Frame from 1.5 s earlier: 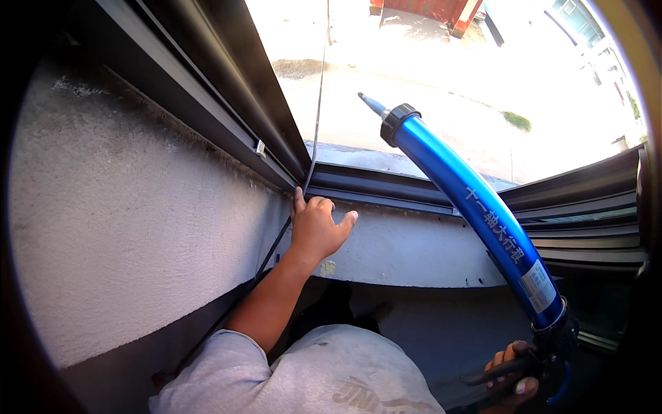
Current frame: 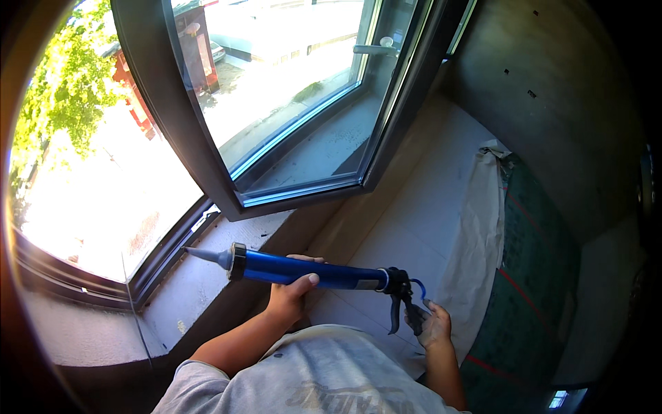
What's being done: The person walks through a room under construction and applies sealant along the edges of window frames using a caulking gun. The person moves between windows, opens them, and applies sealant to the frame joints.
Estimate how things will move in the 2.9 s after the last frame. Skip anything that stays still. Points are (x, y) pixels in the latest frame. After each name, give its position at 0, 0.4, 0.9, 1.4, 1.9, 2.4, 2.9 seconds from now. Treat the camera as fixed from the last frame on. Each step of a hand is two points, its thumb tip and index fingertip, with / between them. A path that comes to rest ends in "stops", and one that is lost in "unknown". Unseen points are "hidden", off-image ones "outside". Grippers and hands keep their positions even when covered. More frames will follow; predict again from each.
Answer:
blue caulking gun: (313, 274) (262, 281) (284, 375) outside outside outside outside
dark-framed glass window sash: (288, 98) (288, 98) (247, 56) (272, 77) (75, 153) (78, 115) (54, 154)
left hand: (312, 278)/(311, 262) (276, 279)/(262, 267) (285, 375)/(268, 370) outside outside outside outside
right hand: (434, 302)/(426, 299) (449, 180)/(441, 173) (427, 43)/(396, 39) (468, 146)/(449, 131) outside/(114, 400) (47, 317)/(40, 302) unknown

